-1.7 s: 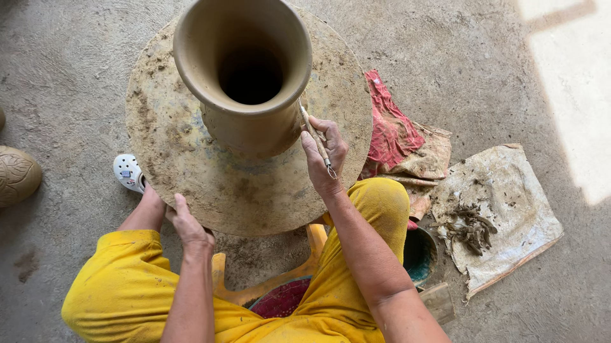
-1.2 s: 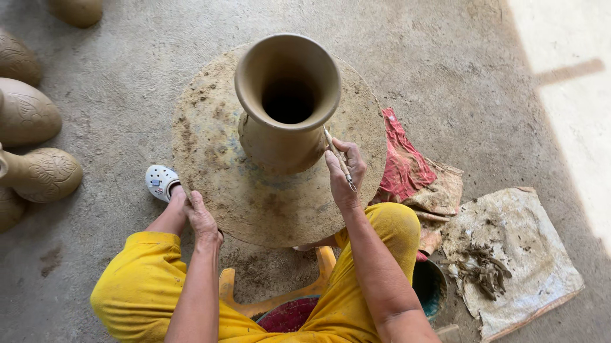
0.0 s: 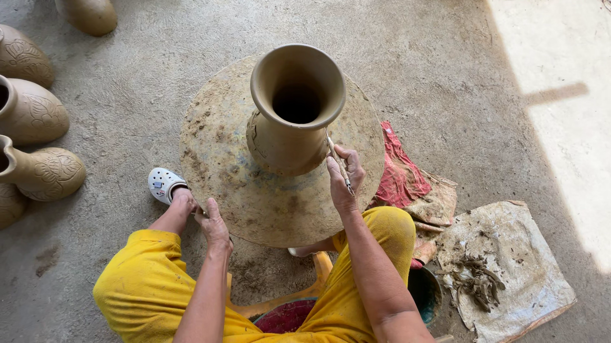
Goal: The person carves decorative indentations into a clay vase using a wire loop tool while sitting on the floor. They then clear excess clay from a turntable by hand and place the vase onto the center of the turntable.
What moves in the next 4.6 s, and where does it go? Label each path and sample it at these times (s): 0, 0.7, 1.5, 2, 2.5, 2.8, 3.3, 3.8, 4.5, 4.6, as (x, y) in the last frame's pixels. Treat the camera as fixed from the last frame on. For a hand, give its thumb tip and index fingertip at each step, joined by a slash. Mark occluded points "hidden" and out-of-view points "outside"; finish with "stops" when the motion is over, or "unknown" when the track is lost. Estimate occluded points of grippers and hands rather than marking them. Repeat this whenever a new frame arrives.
left hand: (210, 199)/(197, 203) (210, 205)/(203, 206) (207, 206)/(200, 207) (199, 197)/(193, 199) (217, 210)/(204, 215) (209, 202)/(197, 205) (217, 212)/(203, 215) (214, 205)/(200, 205) (209, 198)/(191, 205) (202, 193)/(187, 195)

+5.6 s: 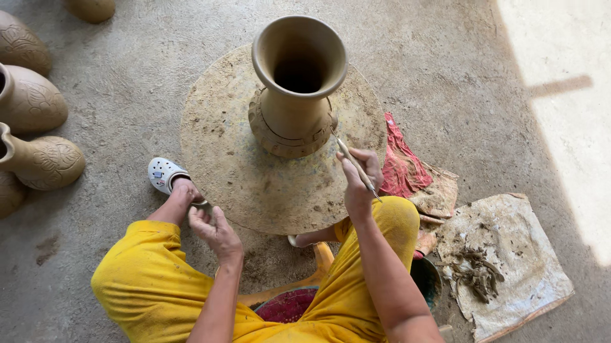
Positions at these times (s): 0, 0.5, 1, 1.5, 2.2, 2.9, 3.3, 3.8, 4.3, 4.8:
wire loop tool with wooden handle: (357, 168) (306, 229) (334, 126) (319, 165) (328, 140) (310, 147) (313, 167) (293, 155) (302, 150) (305, 172)
left hand: (219, 207)/(201, 205) (260, 192)/(258, 183) (274, 199)/(262, 178) (264, 187)/(256, 172) (266, 201)/(237, 181) (305, 238)/(292, 222) (286, 226)/(276, 211) (293, 237)/(281, 220) (299, 252)/(292, 234) (294, 250)/(287, 232)
right hand: (345, 161)/(346, 156) (295, 229)/(294, 221) (325, 130)/(327, 112) (305, 169)/(307, 170) (311, 140)/(317, 143) (301, 144)/(316, 131) (300, 170)/(307, 166) (288, 156)/(305, 134) (285, 150)/(305, 144) (291, 166)/(301, 159)

